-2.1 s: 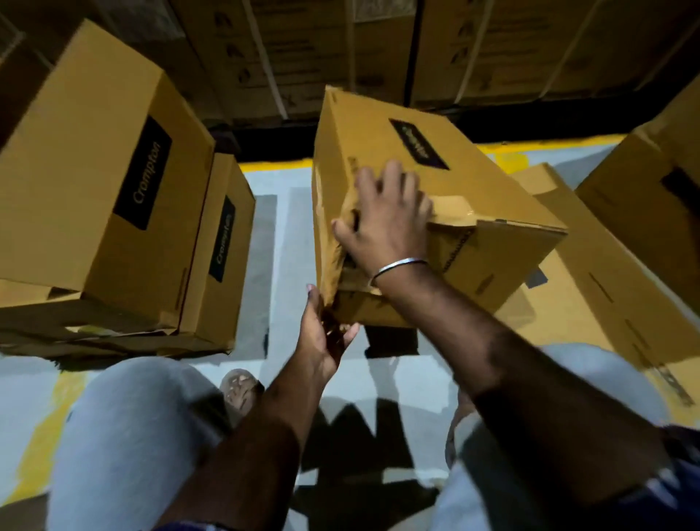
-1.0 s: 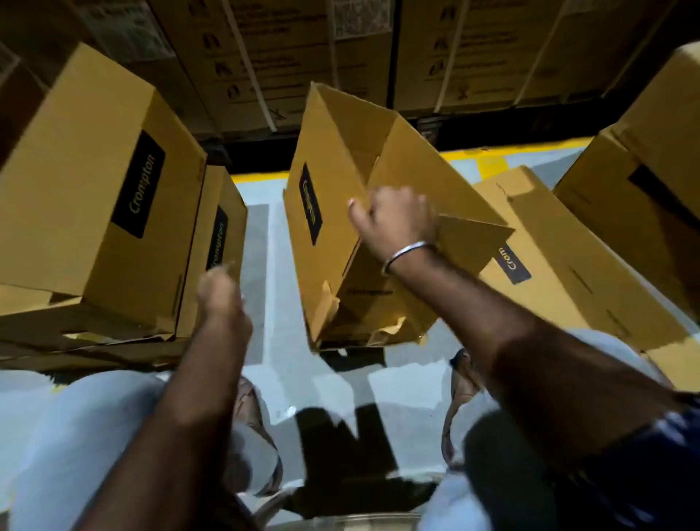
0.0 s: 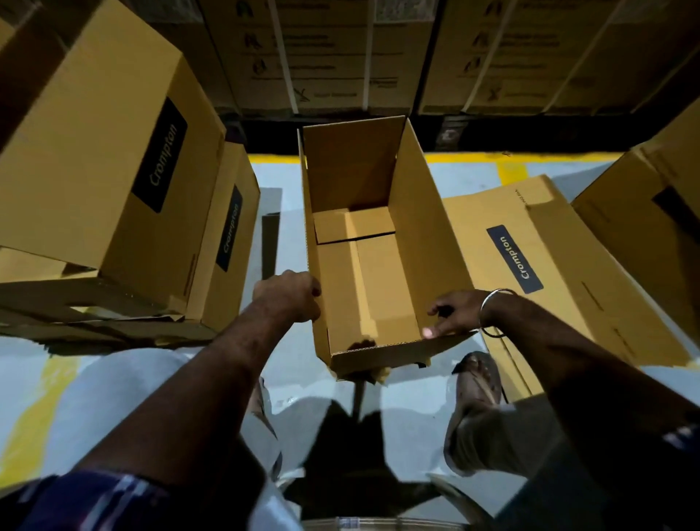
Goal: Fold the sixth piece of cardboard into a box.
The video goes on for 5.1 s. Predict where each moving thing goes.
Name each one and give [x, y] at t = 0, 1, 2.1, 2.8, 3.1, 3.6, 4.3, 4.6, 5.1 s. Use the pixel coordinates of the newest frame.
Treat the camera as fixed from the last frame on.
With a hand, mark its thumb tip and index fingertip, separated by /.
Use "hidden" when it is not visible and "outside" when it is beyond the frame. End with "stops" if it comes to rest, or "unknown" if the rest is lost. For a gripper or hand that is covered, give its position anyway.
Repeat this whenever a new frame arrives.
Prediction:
brown cardboard box with taped bottom: [377, 246] [368, 245] [370, 249] [370, 248] [372, 258] [377, 257] [371, 263] [374, 265] [367, 263]
left hand: [318, 316]/[318, 291] [304, 318]/[310, 295] [329, 306]/[313, 289] [328, 296]/[316, 274] [327, 300]/[323, 284] [323, 299]/[327, 285] [310, 312]/[318, 286] [397, 370]/[394, 320] [377, 379]/[375, 336]
right hand: [423, 335]/[429, 315] [403, 329]/[409, 332] [375, 318]/[381, 305] [384, 165]/[385, 134] [393, 209]/[387, 198] [378, 214]/[382, 202] [404, 294]/[446, 245] [419, 276]/[452, 243] [415, 278]/[437, 246]

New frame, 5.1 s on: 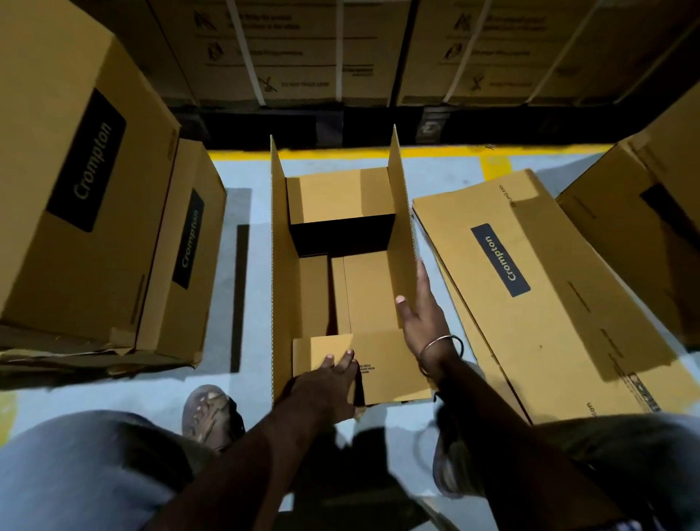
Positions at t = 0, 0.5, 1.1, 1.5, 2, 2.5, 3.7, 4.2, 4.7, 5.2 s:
brown cardboard box with taped bottom: [345, 279] [347, 284] [349, 285] [352, 284] [352, 284] [334, 203] hidden hidden outside outside
left hand: [359, 410]/[356, 358] [337, 374]/[336, 355] [290, 311]/[314, 338] [350, 332]/[296, 311] [342, 364]/[302, 350] [314, 292]/[289, 282] unknown
right hand: [398, 297]/[422, 259] [386, 338]/[366, 303] [377, 335]/[420, 325] [376, 334]/[417, 322] [382, 338]/[406, 332] [377, 273]/[406, 245] unknown

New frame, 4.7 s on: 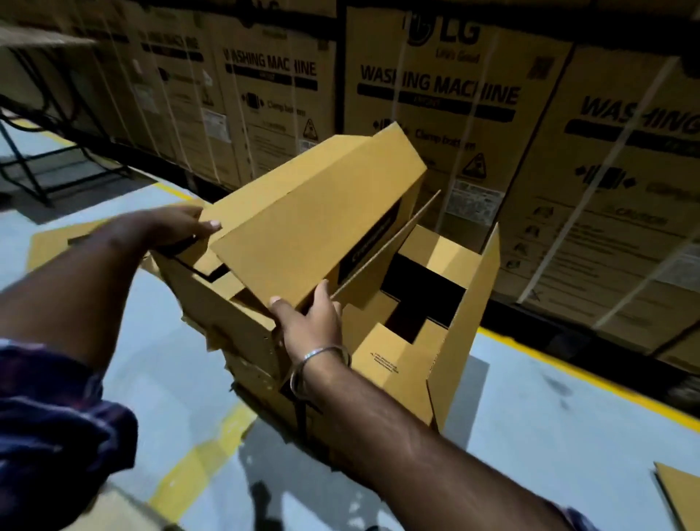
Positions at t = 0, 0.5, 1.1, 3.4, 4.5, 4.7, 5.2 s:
brown cardboard box with taped bottom: [290, 241] [313, 249] [348, 253] hidden hidden hidden [590, 280]
brown Crompton cardboard carton: [680, 498] [680, 498] [680, 498] outside outside outside outside
left hand: [228, 225]/[212, 223] [227, 187]/[206, 186] [353, 267]/[344, 206] outside outside outside outside
right hand: [272, 292]/[328, 277] [314, 324]/[334, 298] [342, 348]/[353, 311] outside outside outside outside

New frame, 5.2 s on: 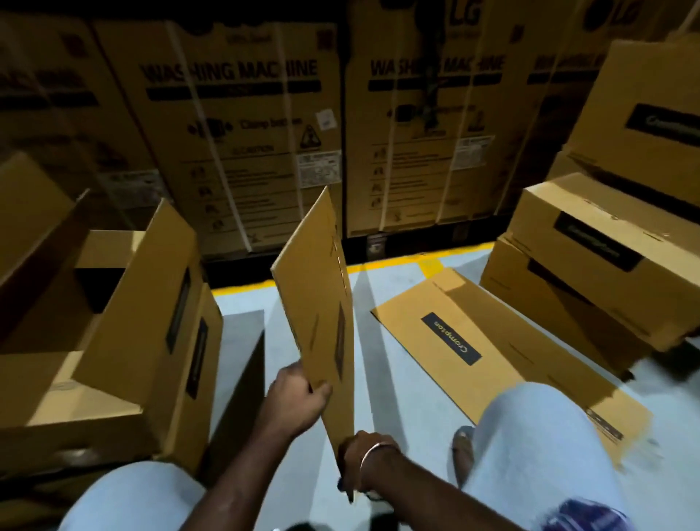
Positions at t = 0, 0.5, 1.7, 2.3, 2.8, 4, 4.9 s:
brown Crompton cardboard carton: [323, 323] [357, 342] [346, 365] [357, 337] [334, 339] [322, 348] [323, 342]
left hand: [334, 376]/[327, 371] [368, 446]/[358, 403] [334, 367]/[323, 343] [324, 371]/[313, 386] [272, 359]/[254, 364] [263, 381]/[249, 396] [260, 396]/[244, 339]
right hand: [346, 481]/[352, 462] [345, 300]/[348, 312] [347, 398]/[353, 366] [409, 354]/[417, 363] [394, 347]/[411, 353] [333, 374]/[333, 345] [363, 402]/[356, 388]

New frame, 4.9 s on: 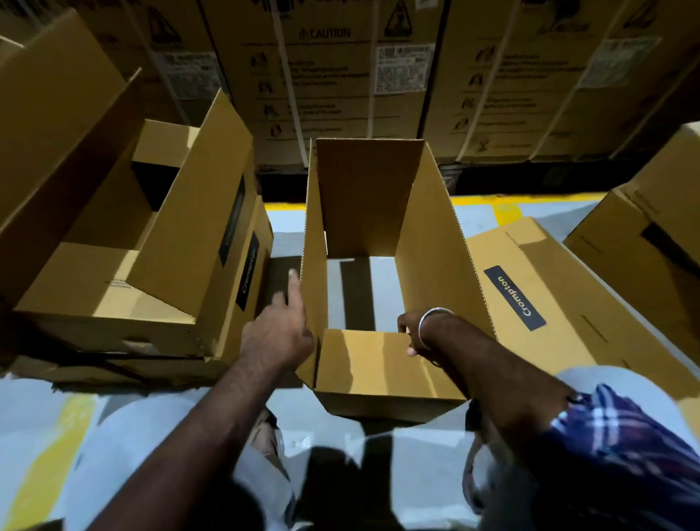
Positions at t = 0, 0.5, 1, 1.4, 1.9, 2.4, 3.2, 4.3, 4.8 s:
left hand: [310, 332]/[298, 269] [324, 326]/[320, 267] [334, 323]/[330, 259] [333, 321]/[330, 259] [340, 317]/[337, 259] [345, 324]/[342, 268] [372, 283]/[350, 236] [384, 317]/[361, 280] [380, 320]/[359, 283]
right hand: [415, 355]/[409, 337] [385, 252]/[387, 233] [387, 172]/[398, 138] [398, 200]/[386, 190] [378, 236]/[381, 209] [438, 235]/[462, 231] [413, 289]/[403, 264] [400, 279]/[419, 252] [396, 278]/[417, 250]

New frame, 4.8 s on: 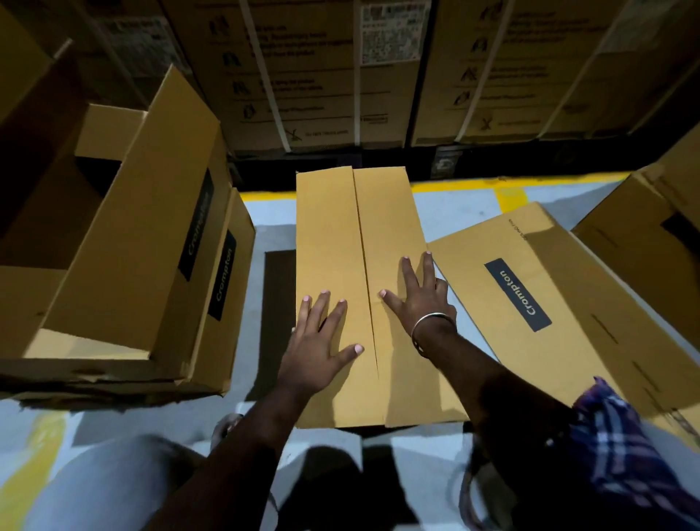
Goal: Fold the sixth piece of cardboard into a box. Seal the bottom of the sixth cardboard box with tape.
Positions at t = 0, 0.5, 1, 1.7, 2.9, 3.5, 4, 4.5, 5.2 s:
roll of brown packing tape: hidden hidden hidden hidden outside outside outside outside [370, 291]
small blade with tape-wrapped handle: hidden hidden hidden hidden outside outside outside [256, 475] [390, 179]
left hand: [364, 345]/[340, 298] [362, 356]/[290, 301] [360, 370]/[314, 305] [206, 363]/[203, 325] outside outside unknown
right hand: [384, 291]/[407, 257] [383, 311]/[435, 285] [380, 327]/[437, 285] [270, 316]/[272, 321] outside outside outside [281, 467]/[283, 481] [400, 185]/[398, 187]

